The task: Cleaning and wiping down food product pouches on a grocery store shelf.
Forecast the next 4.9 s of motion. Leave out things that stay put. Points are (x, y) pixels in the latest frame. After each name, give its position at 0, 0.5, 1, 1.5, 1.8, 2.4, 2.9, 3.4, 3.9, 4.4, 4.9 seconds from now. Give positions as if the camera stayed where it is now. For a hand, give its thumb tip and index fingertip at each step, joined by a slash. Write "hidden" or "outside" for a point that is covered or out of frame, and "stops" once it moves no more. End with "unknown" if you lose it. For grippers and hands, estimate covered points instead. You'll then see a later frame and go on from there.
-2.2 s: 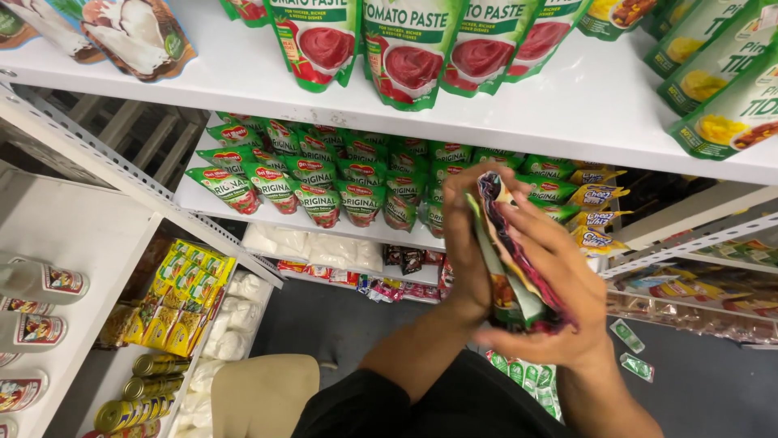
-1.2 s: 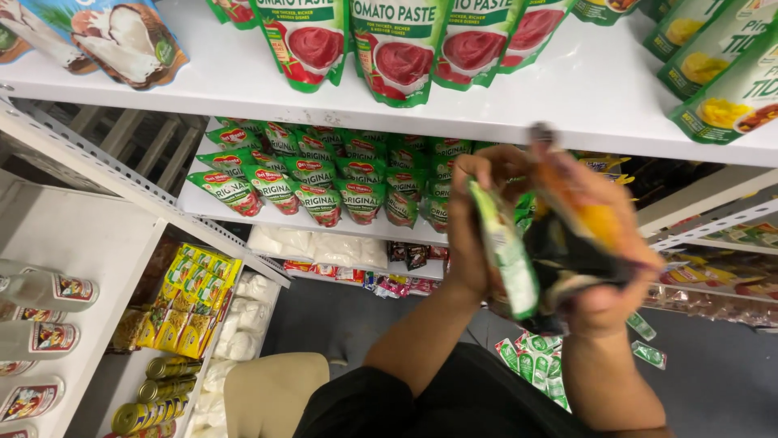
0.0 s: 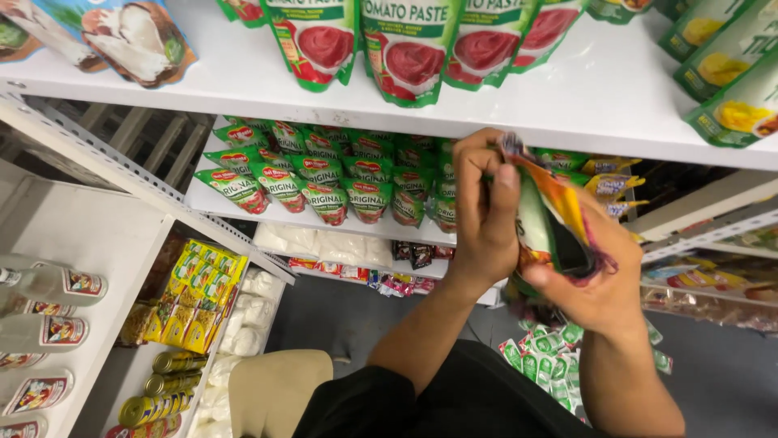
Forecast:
green Del Monte pineapple tidbits pouch: (532, 231) (572, 182) (545, 150) (557, 157) (630, 154) (651, 38) (644, 23) (615, 21) hidden hidden hidden
multicolored patterned cloth: (565, 221) (635, 224) (574, 208) (594, 252) (614, 223) (601, 210) (606, 202) (615, 188) (625, 154) (625, 146) (617, 146)
left hand: (509, 177)/(507, 177) (564, 216)/(548, 176) (536, 189)/(528, 184) (556, 200)/(528, 176) (583, 177)/(592, 116) (593, 87)/(593, 36) (577, 89)/(607, 50) (558, 85)/(595, 22) (555, 82)/(593, 24) (562, 64)/(585, 20) (576, 59)/(584, 44)
right hand: (528, 274)/(543, 189) (603, 205)/(627, 187) (541, 247)/(547, 211) (552, 229)/(629, 203) (592, 187)/(620, 176) (581, 157)/(629, 80) (580, 154)/(627, 62) (575, 130)/(617, 54) (590, 93)/(608, 52) (611, 55)/(608, 62) (605, 74)/(608, 53)

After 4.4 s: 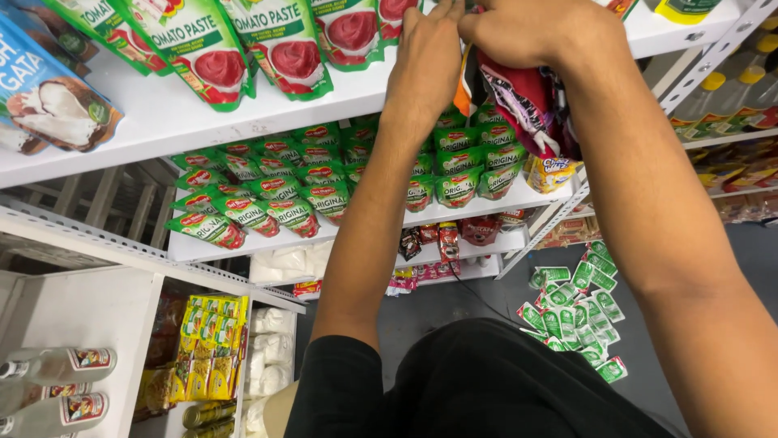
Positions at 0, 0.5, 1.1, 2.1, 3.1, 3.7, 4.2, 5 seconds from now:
green Del Monte pineapple tidbits pouch: hidden hidden outside outside (318, 433) (299, 410) (287, 385) (324, 333)
multicolored patterned cloth: (523, 100) (511, 102) (376, 290) (359, 414) (380, 394) (367, 392) (361, 373) (416, 354)
left hand: (449, 41)/outside (449, 33)/(454, 18) (335, 263)/(316, 244) outside (347, 427)/(339, 428) (307, 417)/(297, 410) (282, 398)/(278, 391) (365, 369)/(358, 342)
right hand: (478, 21)/(483, 28) (474, 40)/(476, 21) (337, 280)/(295, 232) (329, 419)/(318, 417) (355, 389)/(351, 387) (332, 398)/(324, 376) (330, 354)/(329, 344) (393, 311)/(383, 300)

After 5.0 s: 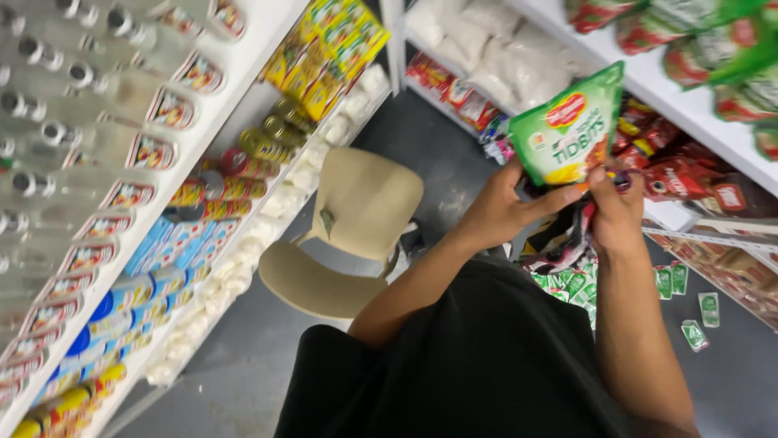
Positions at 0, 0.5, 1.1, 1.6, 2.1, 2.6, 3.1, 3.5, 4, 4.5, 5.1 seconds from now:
green Del Monte pineapple tidbits pouch: (568, 131) (733, 219) outside outside outside outside outside outside outside outside outside
multicolored patterned cloth: (565, 229) (682, 288) outside outside outside outside outside outside outside outside outside
left hand: (568, 202)/(563, 172) (762, 272)/(749, 240) outside outside outside outside outside outside outside outside outside
right hand: (597, 176)/(585, 156) (689, 240)/(693, 231) outside outside outside outside outside outside outside outside outside

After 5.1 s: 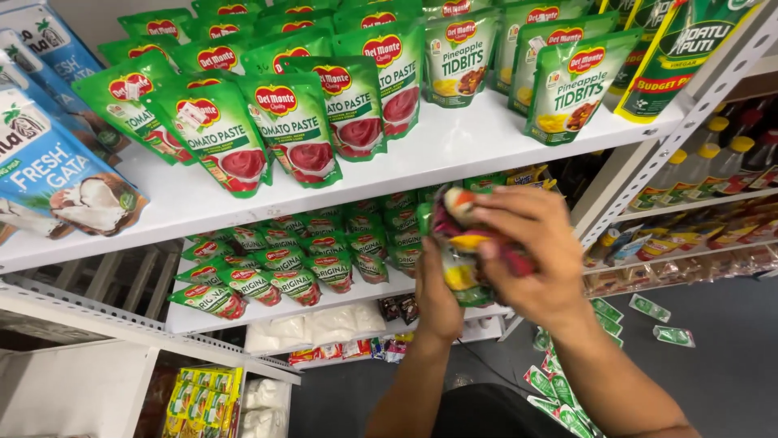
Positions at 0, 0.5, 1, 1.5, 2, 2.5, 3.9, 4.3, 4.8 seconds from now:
green Del Monte pineapple tidbits pouch: (450, 249) (449, 222) (470, 235) (450, 243) (473, 258) (466, 260) (470, 260) (469, 251) (467, 253)
multicolored patterned cloth: (474, 231) (456, 257) (509, 272) (476, 220) (477, 211) (485, 246) (501, 222) (522, 202) (517, 211)
left hand: (413, 247)/(456, 226) (475, 266)/(417, 232) (423, 236)/(476, 211) (438, 244)/(448, 232) (429, 247)/(471, 229) (417, 249)/(479, 234) (463, 250)/(475, 250) (453, 245)/(457, 236) (442, 245)/(455, 247)
right hand: (478, 241)/(476, 210) (450, 270)/(436, 244) (529, 265)/(518, 274) (470, 234)/(462, 213) (469, 216)/(467, 204) (477, 244)/(470, 237) (497, 238)/(488, 213) (518, 208)/(520, 184) (516, 216)/(512, 195)

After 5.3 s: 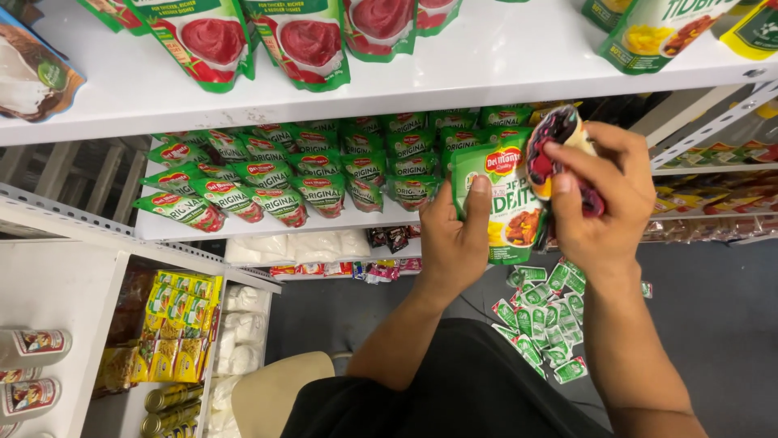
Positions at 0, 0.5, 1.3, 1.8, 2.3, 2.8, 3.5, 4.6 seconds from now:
green Del Monte pineapple tidbits pouch: (501, 201) (483, 193) (550, 151) (489, 185) (473, 168) (486, 204) (483, 196) (467, 169)
multicolored patterned cloth: (560, 158) (554, 203) (597, 205) (570, 184) (484, 195) (506, 160) (516, 159) (486, 221)
left hand: (485, 187)/(492, 185) (476, 186)/(472, 174) (464, 189)/(431, 132) (458, 186)/(482, 168) (430, 185)/(463, 172) (456, 181)/(493, 152) (456, 176)/(490, 177) (424, 186)/(456, 181)
right hand: (557, 178)/(553, 149) (519, 205)/(534, 164) (581, 166)/(616, 140) (620, 166)/(681, 117) (475, 236)/(471, 203) (512, 169)/(499, 132) (527, 176)/(520, 141) (482, 237)/(469, 232)

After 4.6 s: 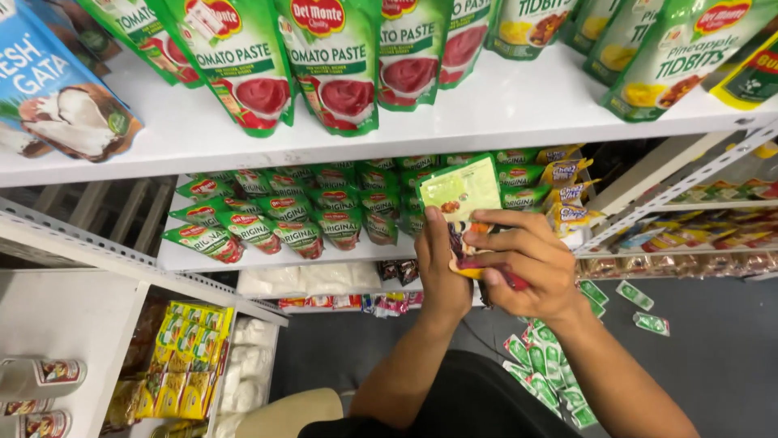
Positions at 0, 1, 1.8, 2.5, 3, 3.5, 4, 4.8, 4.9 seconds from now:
green Del Monte pineapple tidbits pouch: (466, 202) (478, 212) (481, 215) (486, 204) (485, 198) (488, 207) (477, 203) (477, 204) (471, 199)
multicolored patterned cloth: (484, 253) (537, 211) (538, 203) (548, 244) (513, 229) (552, 249) (513, 270) (524, 266) (549, 253)
left hand: (425, 218)/(456, 213) (441, 205)/(471, 200) (444, 210)/(477, 196) (439, 205)/(479, 183) (444, 189)/(465, 185) (441, 207)/(482, 187) (431, 213)/(472, 196) (437, 197)/(461, 177) (426, 204)/(458, 176)
right hand: (481, 269)/(469, 263) (555, 211)/(538, 206) (558, 202)/(536, 196) (605, 229)/(559, 246) (531, 245)/(507, 236) (603, 241)/(552, 232) (555, 268)/(522, 285) (580, 256)/(533, 279) (634, 246)/(560, 253)

